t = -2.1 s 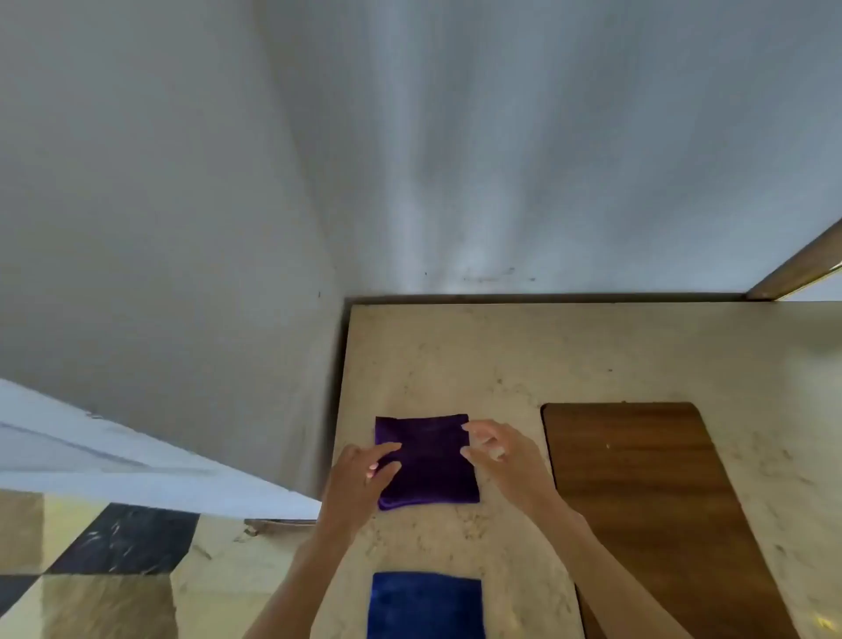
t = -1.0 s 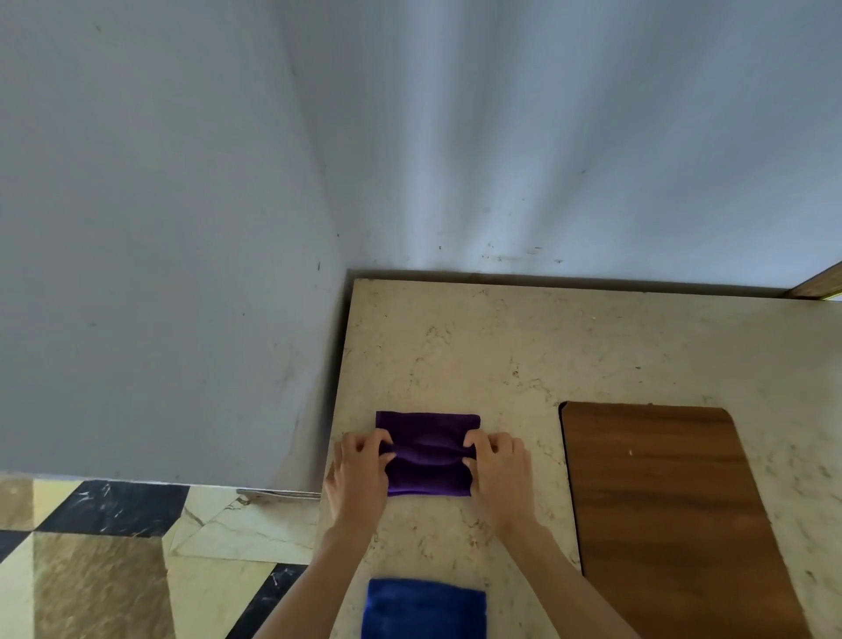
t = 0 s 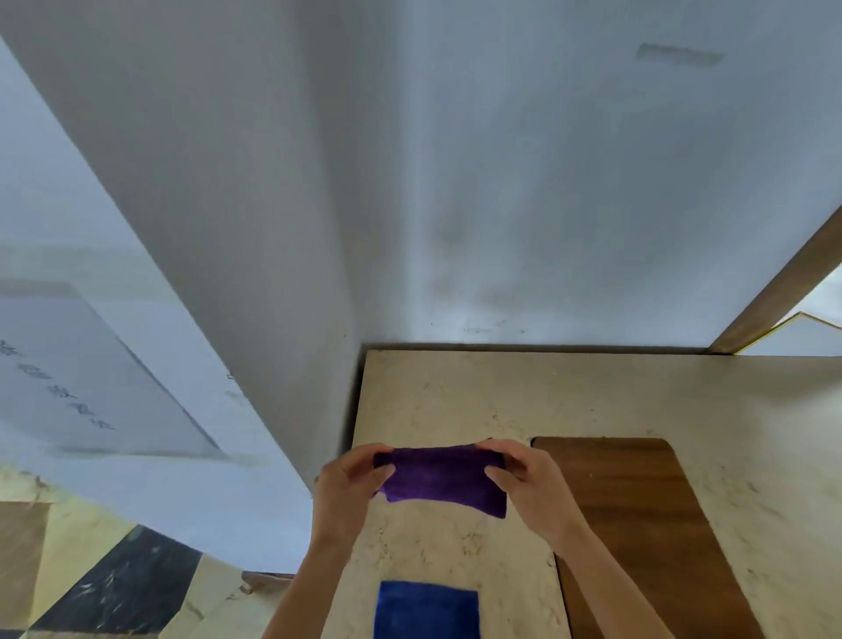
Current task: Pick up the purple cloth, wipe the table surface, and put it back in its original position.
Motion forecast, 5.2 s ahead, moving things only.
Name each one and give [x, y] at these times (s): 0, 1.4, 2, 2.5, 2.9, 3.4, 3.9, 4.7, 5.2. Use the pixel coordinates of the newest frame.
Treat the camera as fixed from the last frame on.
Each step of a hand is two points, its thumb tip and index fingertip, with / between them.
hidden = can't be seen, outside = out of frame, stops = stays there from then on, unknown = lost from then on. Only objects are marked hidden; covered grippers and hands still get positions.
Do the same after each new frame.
purple cloth: [442, 476] hidden outside outside outside outside outside outside outside
left hand: [385, 470]/[397, 451] outside outside outside outside [829, 546]/[802, 510] [826, 547]/[792, 512] [833, 546]/[789, 514] [822, 548]/[784, 513]

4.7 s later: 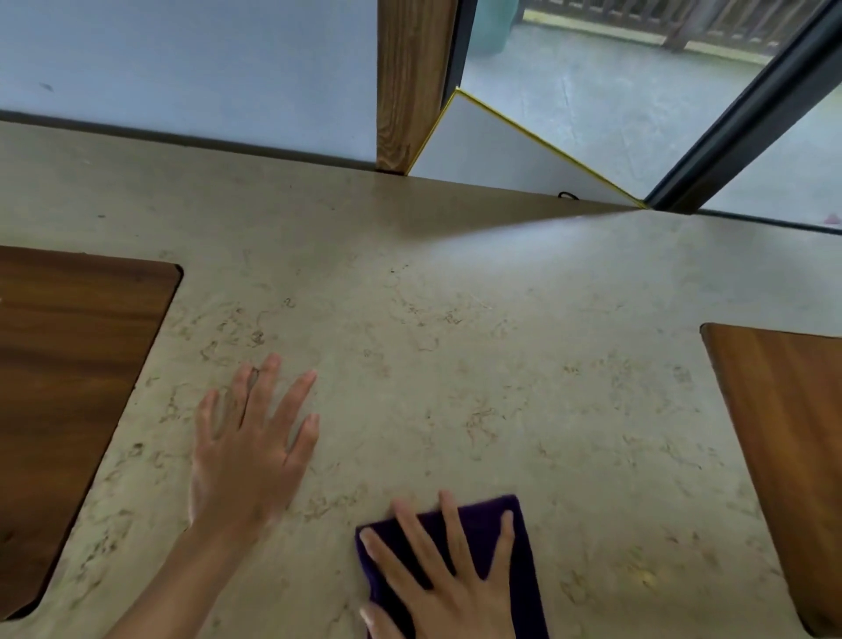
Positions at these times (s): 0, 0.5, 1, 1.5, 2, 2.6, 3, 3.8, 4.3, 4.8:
purple cloth: [455, 590] [475, 311] [551, 406] [454, 400] [432, 295] [415, 479] [424, 477] [448, 471] hidden hidden
left hand: [306, 419]/[301, 376] [305, 421]/[302, 376] [304, 425]/[302, 377] [302, 421]/[300, 374] [304, 419]/[302, 372] [338, 414]/[337, 368] [373, 479]/[370, 432] [347, 435]/[361, 428] unknown
right hand: [364, 607]/[367, 526] [424, 290]/[428, 255] [496, 386]/[505, 341] [389, 382]/[398, 335] [377, 277]/[388, 244] [427, 447]/[429, 415] [469, 504]/[472, 455] [527, 477]/[526, 471] unknown

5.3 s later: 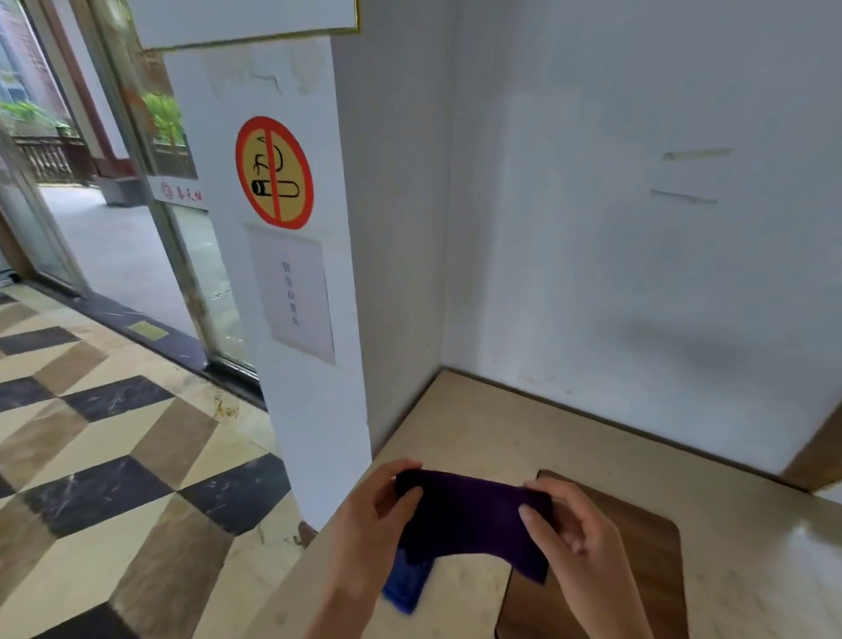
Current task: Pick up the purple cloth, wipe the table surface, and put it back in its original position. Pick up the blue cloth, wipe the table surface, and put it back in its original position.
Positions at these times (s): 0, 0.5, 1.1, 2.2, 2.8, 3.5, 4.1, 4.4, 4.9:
purple cloth: [472, 519] [442, 442] [456, 434] [439, 467] stops
blue cloth: [408, 577] [408, 577] [408, 577] [408, 577] [408, 577] [397, 554] [419, 533] [488, 585] outside
left hand: [416, 496]/[425, 470] [410, 428]/[420, 413] [436, 430]/[443, 417] [416, 456]/[422, 444] [369, 552]/[385, 531] [375, 530]/[375, 529] [390, 505]/[393, 497] [459, 533]/[467, 520] outside
right hand: [520, 521]/[517, 499] [474, 452]/[477, 432] [478, 442]/[479, 417] [459, 482]/[473, 459] [403, 572]/[418, 557] [423, 565]/[423, 557] [439, 543]/[449, 535] [520, 606]/[534, 600] outside

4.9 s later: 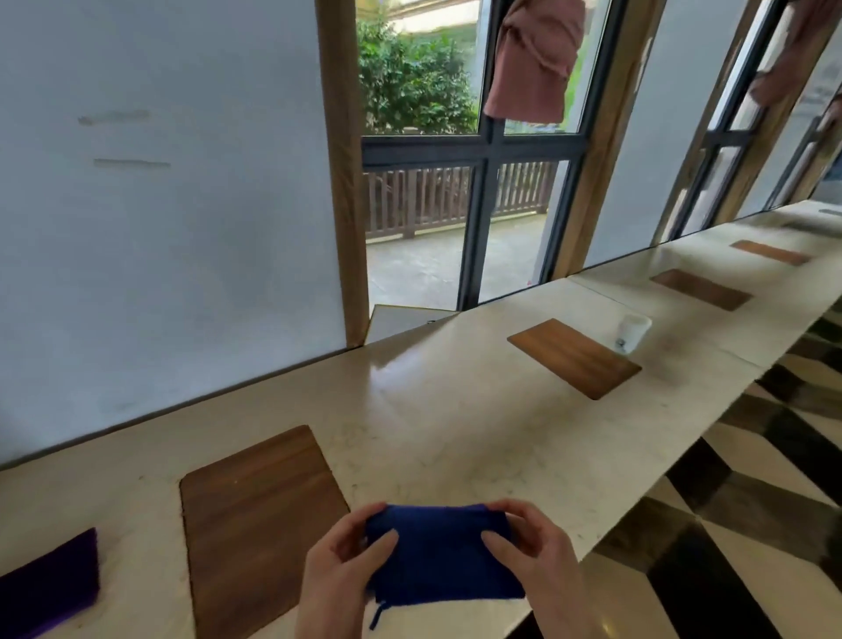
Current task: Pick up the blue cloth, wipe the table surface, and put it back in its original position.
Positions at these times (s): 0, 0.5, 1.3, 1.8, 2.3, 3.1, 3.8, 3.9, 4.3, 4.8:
blue cloth: [442, 553] [485, 500] [459, 483] [478, 506] [374, 365] [473, 437] [446, 402] [479, 436] [528, 447] [425, 349]
left hand: [395, 551]/[392, 517] [475, 486]/[465, 455] [435, 457]/[420, 446] [386, 460]/[374, 447] [387, 467]/[375, 451] [387, 468]/[374, 451] [385, 468]/[372, 451] [384, 467]/[370, 451] [382, 475]/[367, 460] [386, 464]/[372, 449]
right hand: [486, 545]/[485, 522] [535, 479]/[522, 453] [476, 454]/[459, 434] [449, 491]/[431, 470] [359, 364]/[349, 357] [450, 433]/[434, 422] [430, 403]/[416, 391] [460, 437]/[444, 422] [509, 452]/[487, 435] [411, 350]/[402, 344]

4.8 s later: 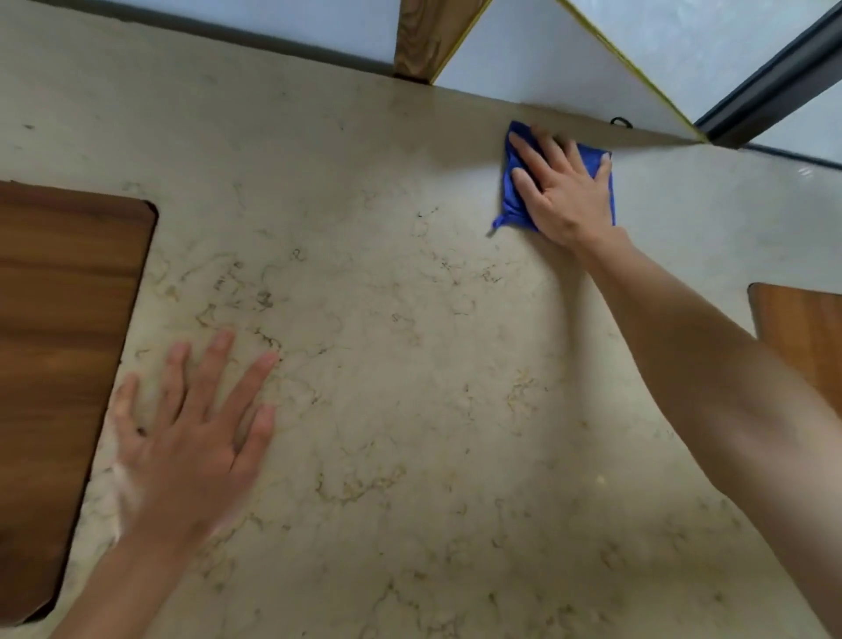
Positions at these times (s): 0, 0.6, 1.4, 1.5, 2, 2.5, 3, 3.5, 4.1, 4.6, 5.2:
blue cloth: [558, 183] [499, 576] [484, 367] [484, 367] [488, 361] [487, 352] [607, 411] hidden hidden hidden hidden
left hand: [261, 407]/[262, 351] [260, 411]/[261, 352] [265, 404]/[272, 353] [290, 375]/[290, 341] [431, 353]/[430, 310] [441, 333]/[431, 326] [486, 358]/[548, 373] unknown
right hand: [520, 168]/[517, 135] [433, 581]/[429, 513] [489, 334]/[469, 313] [541, 336]/[528, 327] [523, 374]/[529, 332] [528, 347]/[532, 337] [679, 382]/[675, 378] unknown

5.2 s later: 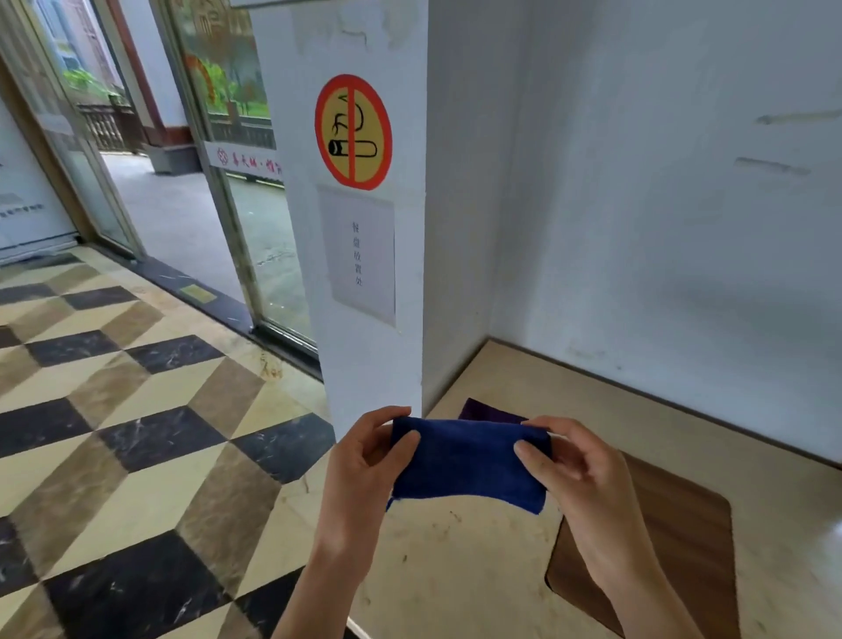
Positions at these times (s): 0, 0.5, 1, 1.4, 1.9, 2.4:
blue cloth: [470, 461] [447, 433] [469, 469] [461, 496] [459, 490] [456, 496]
left hand: [407, 435]/[412, 411] [416, 419]/[423, 395] [441, 471]/[455, 439] [425, 500]/[441, 476] [443, 484]/[454, 466] [437, 477]/[446, 487]
right hand: [521, 449]/[523, 430] [485, 438]/[491, 416] [499, 498]/[500, 458] [485, 529]/[482, 498] [477, 507]/[487, 483] [472, 488]/[489, 470]

